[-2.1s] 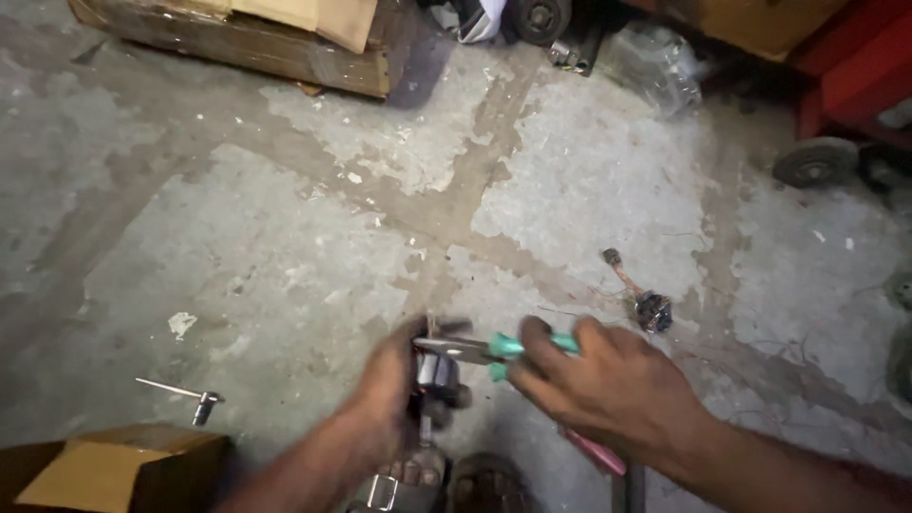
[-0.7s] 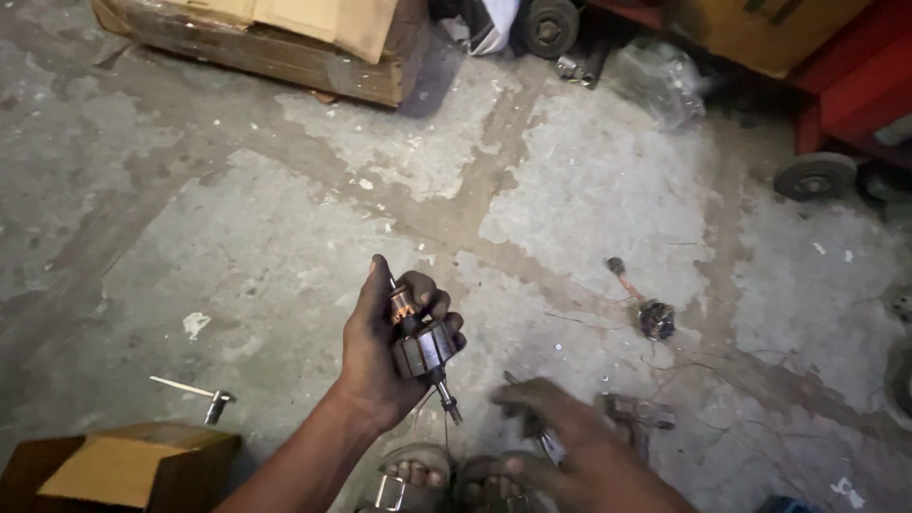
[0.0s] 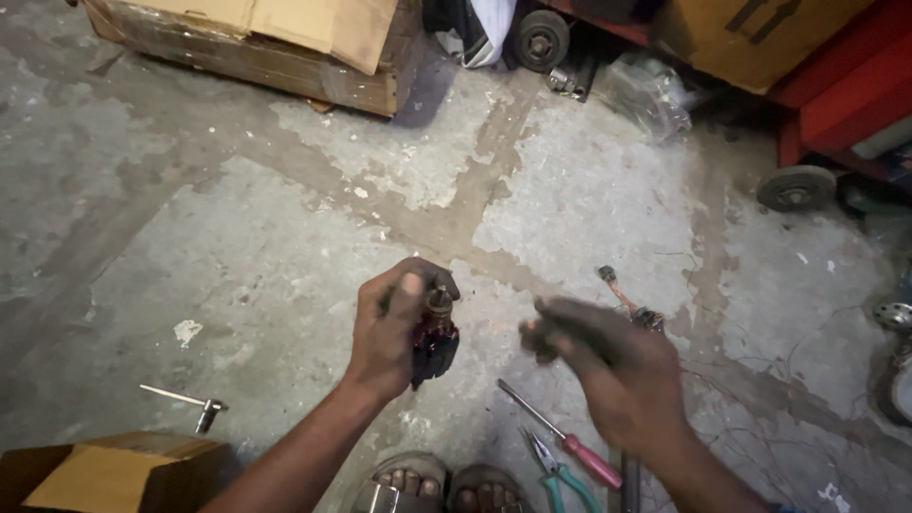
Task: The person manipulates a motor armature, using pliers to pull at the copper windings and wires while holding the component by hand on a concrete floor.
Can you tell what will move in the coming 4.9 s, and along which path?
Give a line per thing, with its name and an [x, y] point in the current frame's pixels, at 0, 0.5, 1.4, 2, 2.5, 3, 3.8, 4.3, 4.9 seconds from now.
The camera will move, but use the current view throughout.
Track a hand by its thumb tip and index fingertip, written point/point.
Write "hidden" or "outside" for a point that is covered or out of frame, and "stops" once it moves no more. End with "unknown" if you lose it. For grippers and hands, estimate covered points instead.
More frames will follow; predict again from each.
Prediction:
motor armature: [435, 342] [402, 318] [447, 297] [650, 258] [486, 170] [437, 284] [385, 151] [426, 205] [313, 111]
thin copper wire strand: [499, 325] [546, 333] [510, 436] [512, 377] [515, 318] [614, 205] [518, 308] [632, 167] [584, 304]
left hand: [414, 274]/[446, 301] [367, 234]/[397, 279] [434, 236]/[438, 241] [717, 274]/[666, 218] [475, 11]/[512, 61] [494, 248]/[539, 186] [393, 66]/[422, 97] [496, 118]/[507, 103] outside/[301, 14]
right hand: [563, 351]/[551, 321] [608, 370]/[580, 353] outside [604, 342]/[578, 296] [562, 366]/[540, 341] [702, 193]/[686, 193] [629, 379]/[604, 381] [792, 180]/[770, 186] [793, 428]/[728, 402]

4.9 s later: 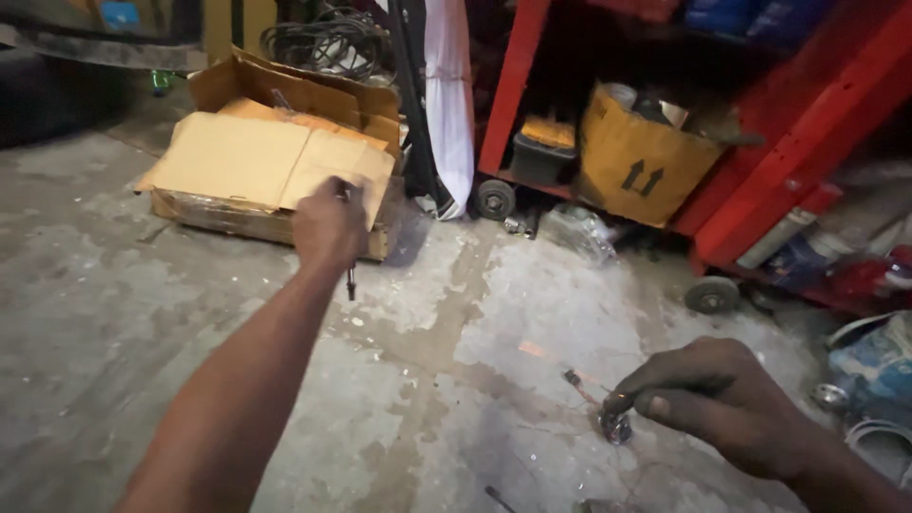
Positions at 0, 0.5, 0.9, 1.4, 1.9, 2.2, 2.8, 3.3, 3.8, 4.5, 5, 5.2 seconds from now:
motor armature: [352, 249] [380, 253] [496, 271] [518, 333] [522, 339] [509, 318] [476, 271] [474, 319] [422, 231] [390, 248] [337, 224] [312, 214]
thin copper wire strand: [532, 349] [561, 320] [519, 314] [545, 374] [601, 404] [555, 305] [541, 368] [582, 281] [484, 331] [568, 280] [506, 392] [526, 371]
left hand: [362, 185]/[348, 195] [397, 177]/[410, 216] [527, 190]/[529, 208] [492, 237]/[546, 258] [541, 302]/[550, 311] [535, 282]/[537, 285] [474, 227]/[489, 236] [515, 277]/[514, 305] [410, 185]/[401, 188] [398, 204]/[382, 216] [316, 177]/[323, 193] [293, 168]/[317, 193]
right hand: [655, 406]/[625, 402] [670, 353]/[669, 358] [559, 372]/[547, 301] [558, 298]/[539, 310] [581, 315]/[564, 329] [590, 325]/[574, 335] [593, 378]/[589, 385] [676, 254]/[675, 245] [576, 432]/[555, 420] [693, 318]/[680, 305] [616, 458]/[595, 439] [652, 402]/[640, 395]

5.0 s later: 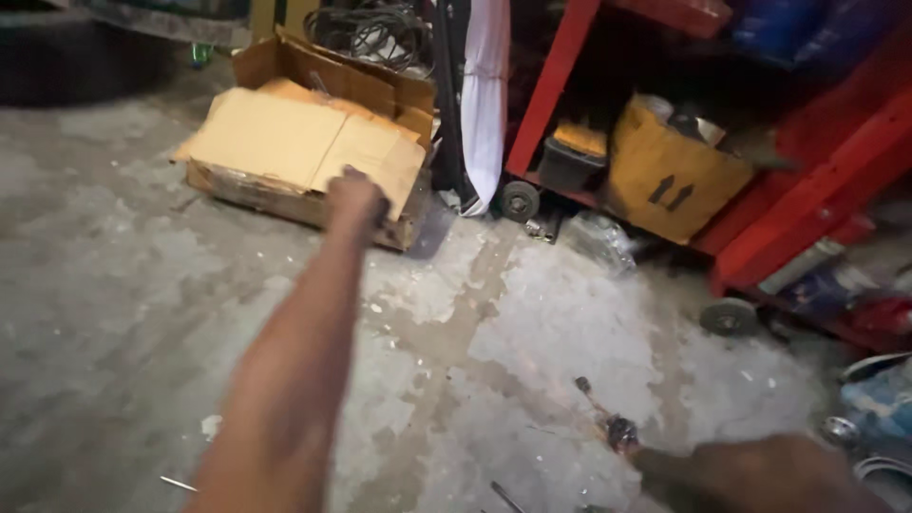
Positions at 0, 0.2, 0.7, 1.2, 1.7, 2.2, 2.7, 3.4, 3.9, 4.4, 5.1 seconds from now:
motor armature: [376, 208] [356, 196] [470, 237] [530, 282] [548, 282] [547, 275] [515, 284] [511, 267] [475, 238] [488, 259] [461, 270]
thin copper wire strand: [539, 385] [557, 367] [588, 337] [551, 306] [576, 295] [550, 317] [576, 279] [534, 372] [523, 381] [586, 290] [574, 282]
left hand: [361, 161]/[365, 177] [342, 150]/[362, 175] [486, 163]/[506, 194] [548, 199]/[595, 227] [530, 201]/[560, 277] [549, 191]/[552, 249] [518, 194]/[526, 256] [496, 192]/[515, 247] [451, 150]/[482, 198] [510, 205]/[508, 228] [497, 231]/[479, 251]
right hand: [649, 459]/[626, 439] [684, 409]/[670, 402] [690, 415]/[677, 389] [556, 322]/[548, 304] [589, 302]/[571, 325] [548, 350]/[536, 349] [637, 299]/[627, 306] [563, 450]/[545, 455] [589, 476]/[589, 474] [674, 334]/[667, 333] [751, 318]/[725, 316]

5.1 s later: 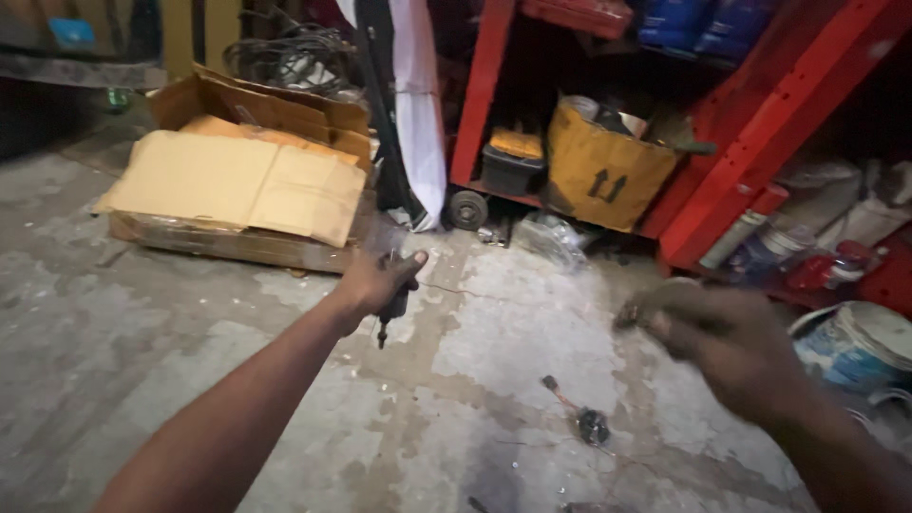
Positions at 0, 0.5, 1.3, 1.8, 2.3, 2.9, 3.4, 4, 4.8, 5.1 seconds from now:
motor armature: [393, 298] [395, 293] [482, 333] [455, 350] [458, 320] [491, 308] [466, 300] [471, 310] [426, 333] [406, 294]
thin copper wire strand: [499, 299] [521, 361] [486, 409] hidden hidden [516, 373] [525, 285] [483, 402] [537, 331] [553, 290]
left hand: [424, 254]/[410, 276] [409, 230]/[425, 261] [492, 248]/[517, 296] [497, 291]/[488, 330] [455, 251]/[466, 283] [469, 243]/[484, 272] [462, 240]/[466, 258] [493, 264]/[471, 280] [473, 283]/[460, 301] [428, 243]/[415, 254]
right hand: [658, 314]/[639, 313] [664, 399]/[651, 406] [494, 362]/[499, 311] [572, 309]/[551, 288] [697, 401]/[682, 386] [505, 376]/[505, 361] [594, 295]/[586, 301] [517, 448]/[511, 450] [631, 337]/[624, 332] [694, 316]/[673, 312]

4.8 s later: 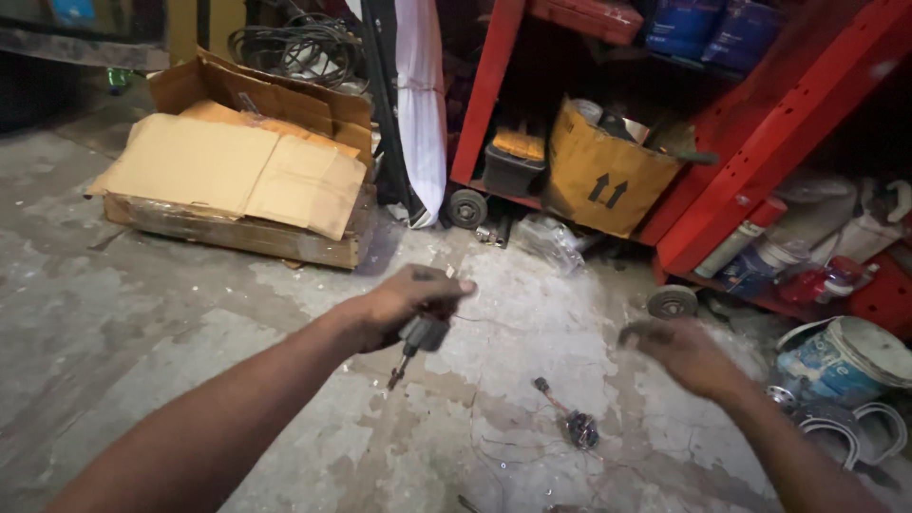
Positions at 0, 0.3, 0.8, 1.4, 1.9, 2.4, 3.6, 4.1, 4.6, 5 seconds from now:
motor armature: [423, 332] [404, 291] [379, 301] [463, 311] [470, 306] [464, 288] [417, 283] [392, 278] [404, 297] [387, 297]
thin copper wire strand: [534, 333] [553, 293] [514, 332] [494, 331] [497, 317] [472, 388] [477, 378] [522, 320] [555, 279] [567, 278]
left hand: [472, 283]/[459, 301] [428, 241]/[415, 251] [391, 249]/[396, 267] [473, 249]/[481, 274] [468, 235]/[471, 284] [464, 215]/[463, 258] [415, 229]/[422, 262] [391, 216]/[403, 246] [432, 261]/[427, 278] [409, 257]/[399, 264]
right hand: [630, 343]/[622, 337] [695, 325]/[673, 320] [657, 354]/[651, 356] [510, 342]/[502, 344] [523, 337]/[511, 345] [481, 449]/[477, 442] [542, 422]/[533, 420] [630, 337]/[621, 329] [721, 266]/[716, 260] [730, 280]/[731, 272]

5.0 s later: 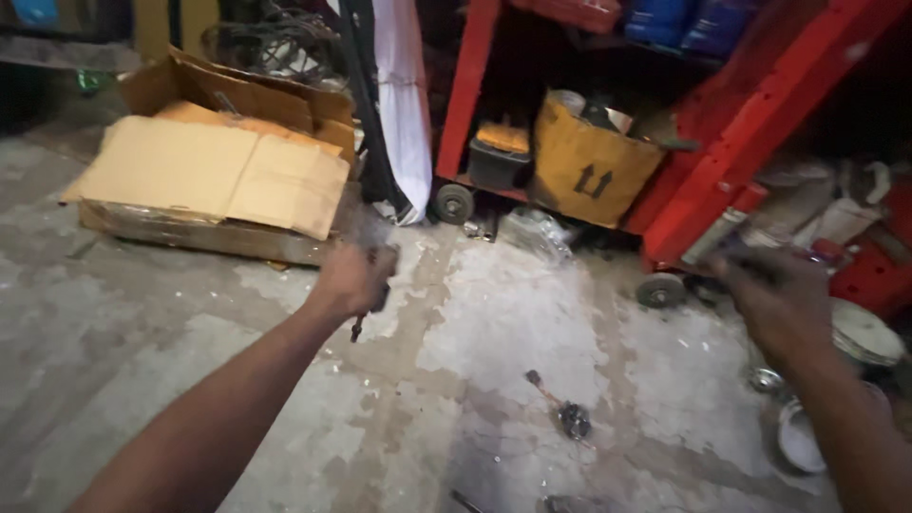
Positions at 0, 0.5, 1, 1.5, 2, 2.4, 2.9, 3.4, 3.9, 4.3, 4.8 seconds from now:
motor armature: [375, 295] [318, 239] [418, 297] [458, 314] [465, 309] [456, 276] [420, 300] [407, 285] [422, 312] [380, 268] [396, 256]
thin copper wire strand: [556, 271] [512, 337] [524, 429] [493, 307] [502, 295] [444, 355] [512, 304] [506, 354] [527, 290] [464, 384] [497, 345]
left hand: [396, 254]/[386, 261] [282, 185]/[315, 219] [451, 238]/[443, 266] [492, 265]/[495, 282] [497, 258]/[483, 286] [452, 209]/[462, 251] [439, 240]/[445, 277] [400, 219]/[419, 254] [439, 249]/[472, 281] [359, 205]/[357, 234] [374, 200]/[394, 224]
right hand: [717, 269]/[718, 261] [693, 381]/[679, 372] [664, 389]/[643, 332] [512, 307]/[511, 332] [526, 301]/[514, 325] [466, 409]/[468, 410] [591, 308]/[581, 318] [592, 381]/[588, 383] [688, 261]/[684, 259] [656, 404]/[638, 405] [642, 444]/[616, 404]

